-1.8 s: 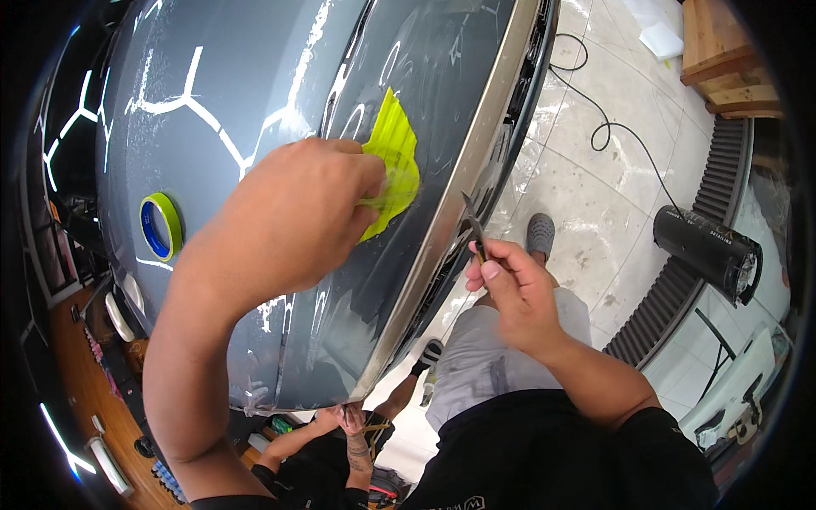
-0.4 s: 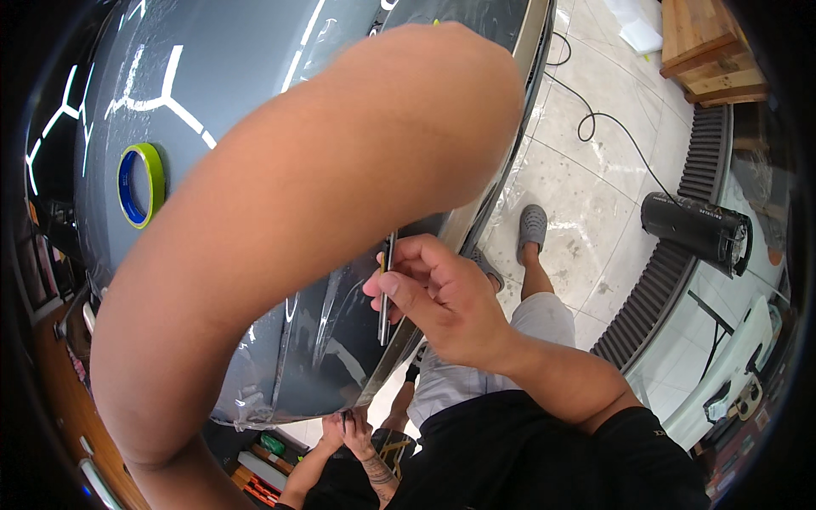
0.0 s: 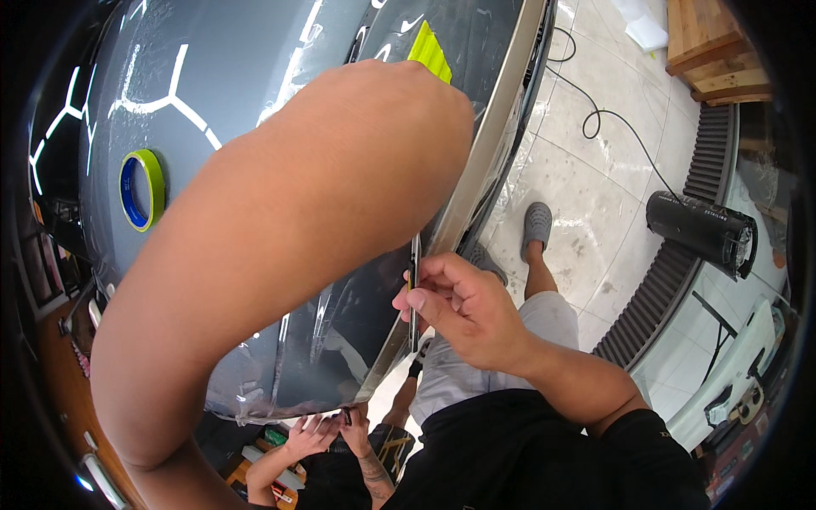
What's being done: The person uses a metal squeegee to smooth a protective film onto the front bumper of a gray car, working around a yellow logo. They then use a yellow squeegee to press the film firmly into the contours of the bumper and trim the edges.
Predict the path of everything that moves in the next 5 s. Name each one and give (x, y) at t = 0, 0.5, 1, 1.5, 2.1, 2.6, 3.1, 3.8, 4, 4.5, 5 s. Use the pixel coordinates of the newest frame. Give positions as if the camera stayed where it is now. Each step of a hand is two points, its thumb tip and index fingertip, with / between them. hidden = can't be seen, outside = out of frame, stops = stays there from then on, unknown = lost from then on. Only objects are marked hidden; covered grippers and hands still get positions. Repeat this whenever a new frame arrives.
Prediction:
slim metal craft knife: (414, 270) (391, 269) (421, 269) (442, 261) (436, 248) (429, 254) (457, 226) (457, 204) (431, 190) (440, 162) (437, 158)
small clear film offcut: hidden hidden (455, 99) (420, 125) (436, 119) (414, 119) (404, 118) (396, 131) (408, 123) (410, 113) (416, 112)
left hand: (387, 158)/(395, 151) (412, 120)/(389, 125) (406, 134)/(391, 137) (376, 148)/(365, 152) (377, 147)/(364, 153) (379, 146)/(360, 160) (362, 201)/(368, 181) (357, 176)/(344, 183) (351, 161)/(339, 173) (357, 154)/(347, 154) (362, 155)/(349, 154)
right hand: (413, 296)/(406, 282) (391, 306)/(394, 286) (429, 300)/(425, 282) (450, 292)/(445, 277) (440, 282)/(437, 266) (439, 279)/(432, 263) (464, 257)/(459, 237) (506, 214)/(467, 190) (490, 195)/(441, 176) (494, 161)/(441, 146) (490, 160)/(436, 144)

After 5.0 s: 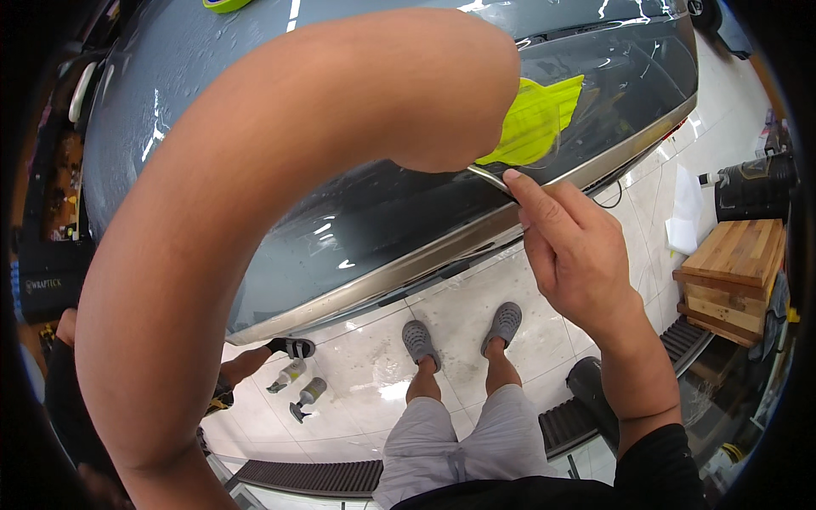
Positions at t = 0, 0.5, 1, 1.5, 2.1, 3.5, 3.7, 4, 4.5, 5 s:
slim metal craft knife: (497, 182) (499, 179) (496, 182) (517, 200) (478, 201) (494, 205) (490, 199) (478, 195) (475, 190) (491, 189)
small clear film offcut: (530, 130) (526, 128) (523, 131) (523, 132) (521, 129) (508, 132) stops
left hand: (459, 121)/(445, 112) (457, 122)/(441, 113) (458, 128)/(442, 119) (455, 126)/(441, 125) (454, 120)/(442, 119) (427, 133)/(404, 130) (436, 130)/(414, 125) (443, 135)/(423, 128) (437, 139)/(421, 135) (437, 137)/(421, 136)
right hand: (534, 220)/(511, 171) (532, 223)/(514, 170) (537, 223)/(512, 175) (548, 239)/(535, 192) (512, 239)/(491, 191) (526, 247)/(516, 201) (522, 238)/(510, 191) (515, 238)/(504, 190) (505, 236)/(496, 187) (524, 231)/(514, 183)

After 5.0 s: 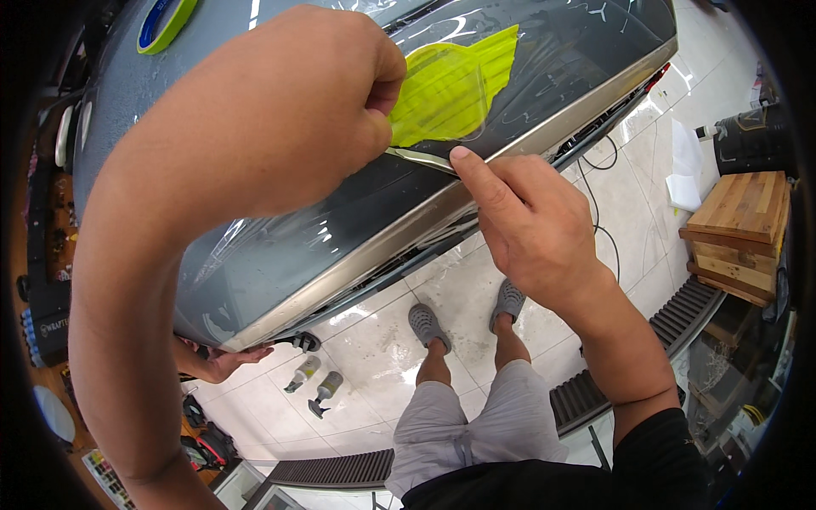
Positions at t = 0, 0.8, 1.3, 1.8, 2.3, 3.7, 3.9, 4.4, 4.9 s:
slim metal craft knife: (439, 163) (444, 164) (477, 168) (452, 170) (453, 163) (486, 164) (524, 169) (507, 187) (483, 164)
small clear film offcut: (441, 94) (441, 105) (441, 111) (444, 109) (439, 112) (461, 108) (465, 114) (460, 97) (462, 97)
left hand: (356, 120)/(340, 122) (373, 115)/(353, 120) (378, 127)/(365, 117) (390, 115)/(355, 115) (385, 115)/(355, 117) (419, 83)/(385, 87) (410, 103)/(405, 81) (439, 118)/(416, 109) (447, 112)/(422, 103)
right hand: (485, 203)/(460, 153) (488, 201)/(468, 155) (528, 202)/(493, 153) (499, 212)/(475, 161) (506, 199)/(478, 151) (527, 202)/(508, 155) (555, 200)/(540, 155) (544, 216)/(529, 178) (532, 196)/(507, 155)

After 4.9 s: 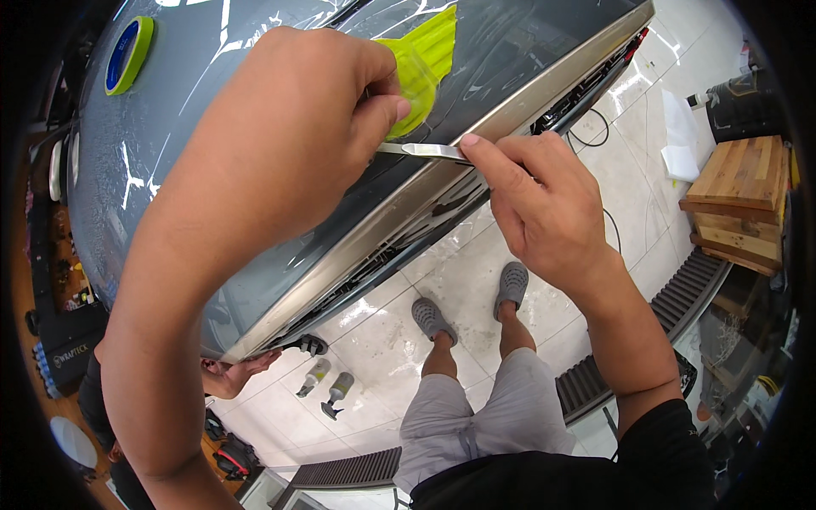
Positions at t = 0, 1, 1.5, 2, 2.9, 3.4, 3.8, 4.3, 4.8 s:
slim metal craft knife: (444, 152) (584, 244) hidden hidden hidden hidden hidden hidden hidden
left hand: (393, 104)/(370, 99) (491, 328)/(488, 299) (434, 249)/(419, 230) (316, 69)/(310, 60) (288, 66)/(292, 68) (296, 60)/(298, 69) (311, 50)/(306, 61) (341, 186)/(335, 132) (308, 77)/(299, 35)
right hand: (503, 179)/(464, 139) (595, 263)/(584, 265) (608, 405)/(603, 396) (608, 363)/(609, 357) (397, 8)/(407, 7) (408, 8)/(413, 3) (414, 1)/outside outside outside

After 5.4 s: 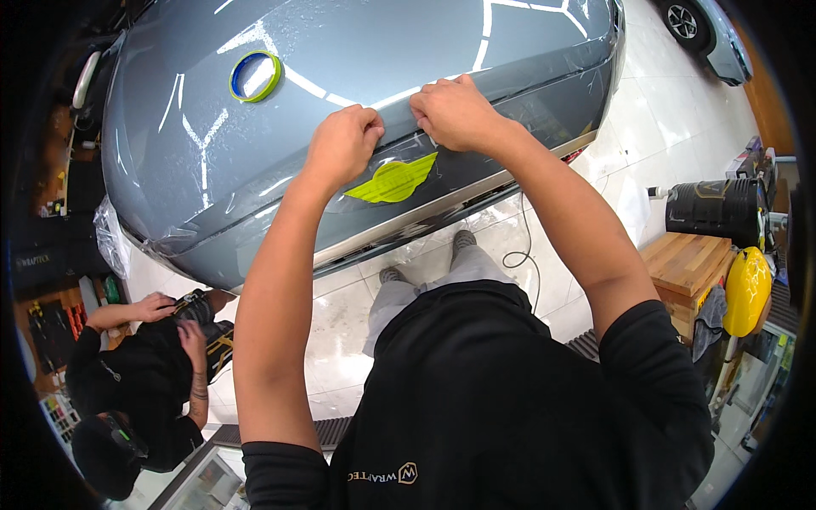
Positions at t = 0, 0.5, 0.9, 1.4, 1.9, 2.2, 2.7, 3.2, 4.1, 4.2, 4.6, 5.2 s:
clear protective film sheet: (383, 212) (377, 212) (370, 213) (359, 213) (354, 210) (368, 212) (370, 210) (376, 209) (375, 211) (374, 213) (381, 213) (384, 213)
left hand: (379, 130)/(376, 131) (348, 165)/(348, 167) (386, 136)/(376, 137) (367, 126)/(355, 126) (350, 114)/(335, 121) (366, 115)/(352, 121) (371, 119)/(358, 127) (377, 122)/(362, 123) (386, 125)/(363, 127) (384, 127)/(362, 127) (388, 126)/(369, 123) (388, 122)/(372, 119)
right hand: (426, 119)/(430, 118) (431, 121)/(435, 119) (438, 116)/(436, 100) (434, 213)/(435, 210) (425, 197)/(430, 195) (444, 198)/(444, 195) (436, 208)/(438, 208) (442, 217)/(448, 213) (445, 214)/(461, 208) (444, 213)/(461, 207) (449, 233)/(459, 225) (457, 386)/(458, 380)

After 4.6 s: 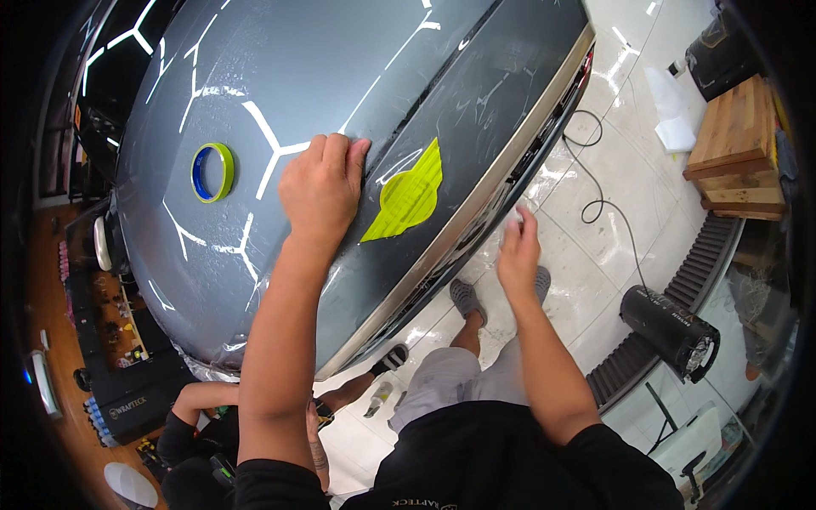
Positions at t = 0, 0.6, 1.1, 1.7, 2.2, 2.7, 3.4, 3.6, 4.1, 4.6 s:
yellow squeegee: hidden hidden hidden hidden hidden hidden (423, 401) (315, 351) (337, 330) (349, 305)
left hand: (366, 145)/(344, 154) (365, 140)/(348, 147) (356, 142)/(339, 155) (353, 130)/(340, 136) (498, 397)/(498, 394) (534, 370)/(534, 371) (410, 426)/(413, 416) (404, 410)/(414, 405) (407, 387)/(413, 383) (432, 372)/(438, 368)
right hand: (508, 222)/(516, 208) (588, 377)/(587, 368) (598, 383)/(593, 373) (416, 172)/(381, 148) (404, 136)/(368, 128) (558, 204)/(535, 197) (438, 401)/(434, 385) (336, 352)/(334, 345) (356, 334)/(354, 326) (363, 314)/(373, 304)

